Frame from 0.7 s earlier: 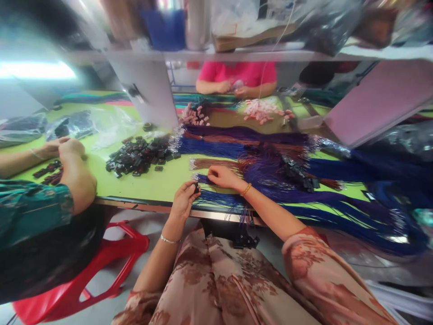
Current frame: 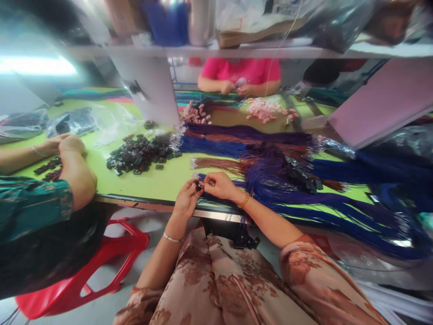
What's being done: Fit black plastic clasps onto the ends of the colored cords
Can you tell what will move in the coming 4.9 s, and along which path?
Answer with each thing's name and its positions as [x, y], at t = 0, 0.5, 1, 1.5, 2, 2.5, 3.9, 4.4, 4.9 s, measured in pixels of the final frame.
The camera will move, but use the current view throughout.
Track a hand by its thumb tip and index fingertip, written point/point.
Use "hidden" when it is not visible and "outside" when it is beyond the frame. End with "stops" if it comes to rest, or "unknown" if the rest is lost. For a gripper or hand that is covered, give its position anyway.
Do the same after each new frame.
black plastic clasp: [199, 186] [200, 186] [202, 188] [202, 187] [201, 187] [201, 187] [204, 186] [214, 173] [288, 159]
brown cord: hidden hidden hidden [243, 165] [240, 165] [239, 166] [244, 182] [251, 173] hidden
left hand: [197, 184]/[197, 180] [198, 184]/[197, 181] [202, 185]/[198, 184] [201, 183]/[199, 182] [201, 184]/[199, 183] [201, 184]/[198, 183] [203, 184]/[200, 183] [206, 182]/[204, 175] [212, 202]/[213, 195]
right hand: [204, 186]/[207, 188] [205, 188]/[206, 189] [205, 188]/[207, 191] [211, 166]/[211, 167] [203, 163]/[202, 165] [201, 164]/[201, 166] [207, 184]/[207, 187] [222, 175]/[220, 168] [283, 163]/[293, 155]

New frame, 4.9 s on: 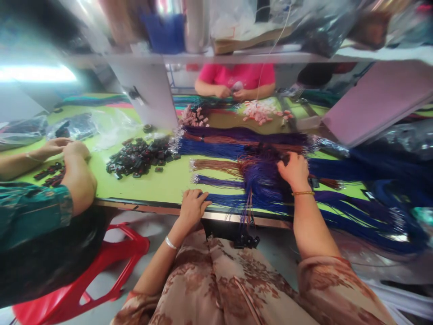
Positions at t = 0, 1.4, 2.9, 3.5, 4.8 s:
black plastic clasp: hidden hidden [174, 182] [173, 186] [191, 192]
left hand: [212, 204]/[212, 196] [130, 162]/[122, 162] [174, 185]/[172, 180] [172, 186]/[170, 180] [191, 191]/[189, 187]
right hand: [280, 163]/[289, 156] [207, 199]/[207, 195] [210, 194]/[211, 197] [195, 190]/[195, 191] [196, 194]/[197, 195]

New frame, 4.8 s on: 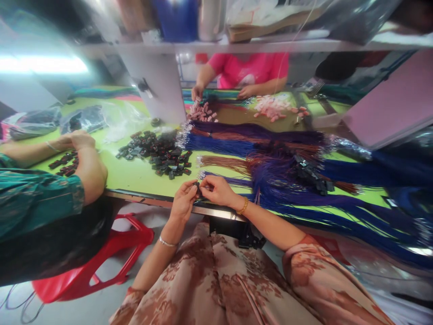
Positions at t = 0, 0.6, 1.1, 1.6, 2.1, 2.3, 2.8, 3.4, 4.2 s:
left hand: [197, 187]/[196, 182] [197, 189]/[194, 184] [196, 188]/[195, 183] [200, 186]/[198, 181] [201, 186]/[200, 181] [201, 186]/[200, 181] [204, 186]/[202, 182] stops
right hand: [203, 190]/[203, 191] [208, 185]/[207, 188] [226, 175]/[227, 177] [205, 178]/[206, 180] [209, 188]/[211, 189] [209, 188]/[210, 189] [209, 188]/[209, 190] [221, 164]/[220, 163] [217, 158]/[216, 159]

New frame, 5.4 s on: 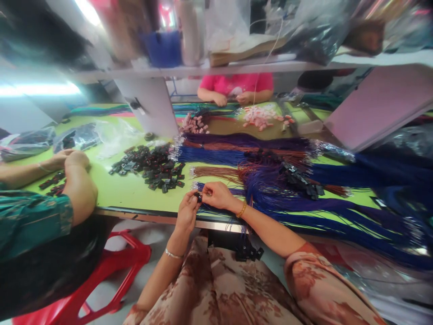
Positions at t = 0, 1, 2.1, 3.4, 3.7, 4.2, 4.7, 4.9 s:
black plastic clasp: [199, 197] [232, 162] hidden hidden hidden hidden hidden hidden
brown cord: [242, 188] [263, 169] hidden hidden hidden hidden hidden hidden
left hand: [198, 196]/[196, 192] [198, 195]/[197, 192] [164, 196]/[167, 191] [186, 199]/[186, 193] [186, 199]/[186, 193] [188, 199]/[187, 194] [187, 203]/[186, 198] [189, 203]/[188, 197]
right hand: [202, 196]/[205, 197] [238, 169]/[238, 160] [210, 202]/[210, 204] [195, 201]/[197, 203] [195, 201]/[197, 202] [195, 201]/[195, 204] [208, 183]/[208, 184] [216, 188]/[216, 188]

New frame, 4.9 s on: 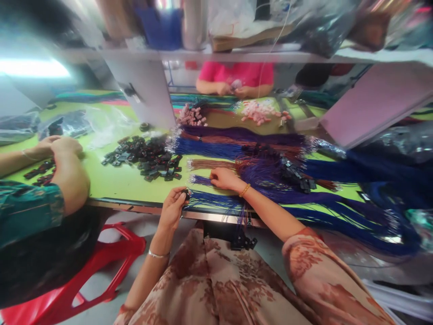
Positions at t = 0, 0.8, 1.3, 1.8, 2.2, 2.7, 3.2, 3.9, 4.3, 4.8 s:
black plastic clasp: [187, 195] [191, 193] [194, 190] [198, 192] stops
brown cord: hidden hidden hidden hidden hidden hidden [238, 166] [234, 167] [237, 178] [239, 182]
left hand: [186, 194]/[185, 189] [190, 192]/[189, 188] [193, 188]/[192, 183] [196, 189]/[194, 183] stops
right hand: [213, 180]/[213, 180] [206, 178]/[207, 180] [201, 188]/[204, 190] [204, 191]/[206, 192] [202, 191]/[204, 193] [205, 178]/[205, 182] [212, 166]/[212, 165] [192, 163]/[193, 165] [203, 183]/[205, 184] [204, 188]/[205, 189]

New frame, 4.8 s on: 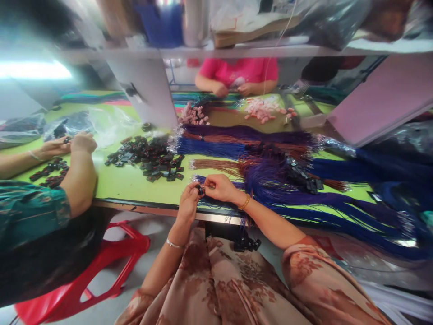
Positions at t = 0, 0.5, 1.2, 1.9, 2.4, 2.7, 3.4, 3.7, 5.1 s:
black plastic clasp: hidden hidden hidden hidden [168, 183] [163, 186] [176, 187] [189, 192] [197, 196]
left hand: [199, 188]/[198, 184] [201, 189]/[199, 185] [200, 188]/[198, 184] [186, 187]/[187, 180] [171, 187]/[170, 183] [168, 189]/[166, 184] [177, 189]/[174, 180] [188, 191]/[188, 184] [196, 196]/[193, 192]
right hand: [206, 189]/[207, 190] [205, 189]/[205, 190] [209, 190]/[206, 184] [285, 157]/[298, 150] [210, 198]/[210, 198] [209, 197]/[210, 196] [198, 192]/[198, 192] [199, 195]/[201, 196] [202, 194]/[202, 197]

